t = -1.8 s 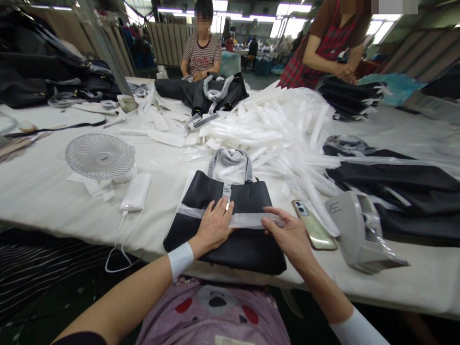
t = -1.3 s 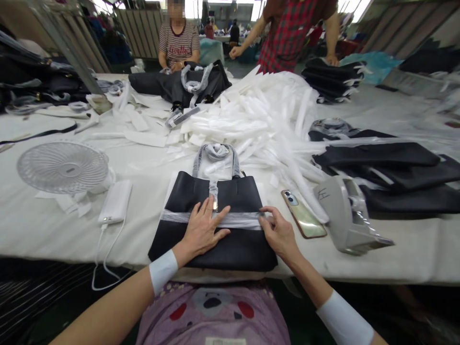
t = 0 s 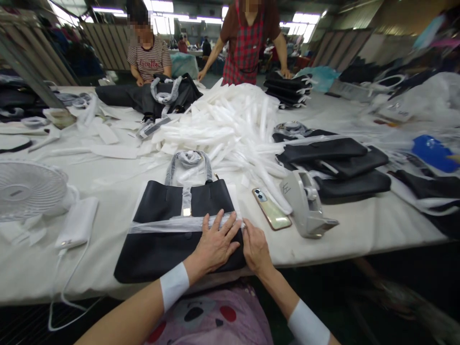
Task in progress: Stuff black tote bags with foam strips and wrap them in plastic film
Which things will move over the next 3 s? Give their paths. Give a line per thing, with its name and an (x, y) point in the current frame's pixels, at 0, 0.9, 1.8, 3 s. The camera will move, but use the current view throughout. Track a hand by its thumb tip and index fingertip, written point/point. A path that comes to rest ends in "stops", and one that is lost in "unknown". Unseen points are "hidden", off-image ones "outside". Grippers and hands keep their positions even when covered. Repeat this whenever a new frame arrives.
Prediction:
translucent white wrapping strip: (187, 224) (178, 226) (177, 227) (181, 224)
right hand: (242, 230)/(239, 218) (322, 209)/(323, 214) (334, 240)/(331, 247) (235, 216)/(240, 223)

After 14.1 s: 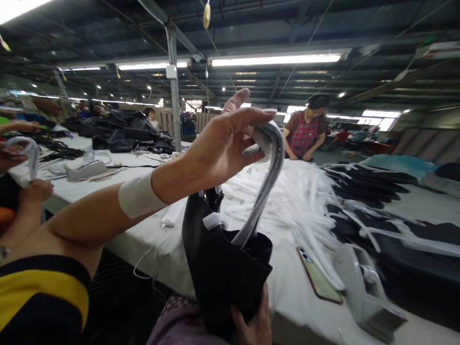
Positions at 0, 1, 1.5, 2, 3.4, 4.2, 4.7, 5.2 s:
black tote bag with wrapped handles: (224, 268) (249, 245) (245, 247) (241, 245) (238, 249) stops
left hand: (266, 113)/(258, 93) (254, 175)/(248, 176) (224, 193)/(216, 191) (213, 222)/(213, 210) (214, 209)/(219, 216) (216, 225)/(210, 226) (238, 241)/(239, 226) (244, 253)/(248, 236)
right hand: (239, 298)/(263, 279) (287, 257)/(284, 264) (294, 248)/(290, 251) (286, 251)/(283, 247) (271, 255)/(272, 252) (266, 242)/(275, 241) (247, 241)/(251, 234) (308, 240)/(313, 244)

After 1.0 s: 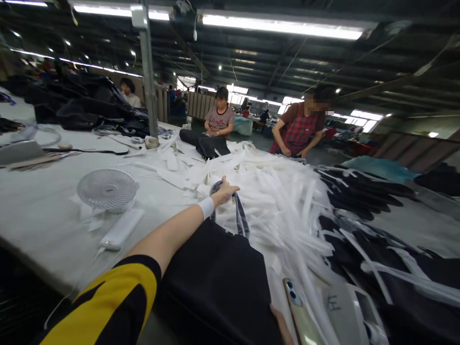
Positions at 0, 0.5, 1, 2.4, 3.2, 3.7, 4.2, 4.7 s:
black tote bag with wrapped handles: (219, 283) (215, 282) (205, 295) (201, 296) (201, 288) stops
left hand: (238, 179)/(231, 179) (193, 204)/(186, 197) (167, 256)/(175, 227) (173, 232)/(184, 235) (176, 252)/(171, 249) (203, 282)/(209, 256) (210, 298)/(220, 269) (211, 299)/(220, 269)
right hand: (270, 303)/(264, 305) (282, 298)/(273, 289) (270, 320)/(266, 294) (248, 314)/(250, 296) (243, 283)/(255, 276) (218, 276)/(226, 261) (298, 271)/(302, 275) (368, 227)/(386, 236)

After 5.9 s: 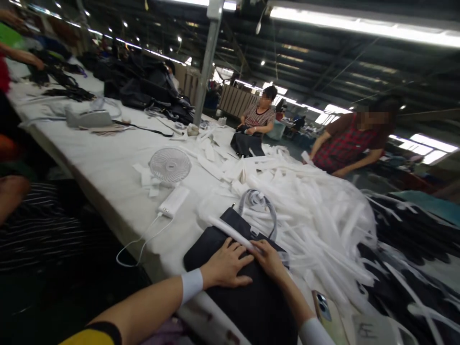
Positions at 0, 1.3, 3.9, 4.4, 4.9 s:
black tote bag with wrapped handles: (241, 278) (243, 278) hidden (246, 240) (244, 278)
white foam strip: (241, 238) hidden hidden hidden outside
left hand: (253, 281)/(254, 256) (254, 283)/(240, 255) unknown

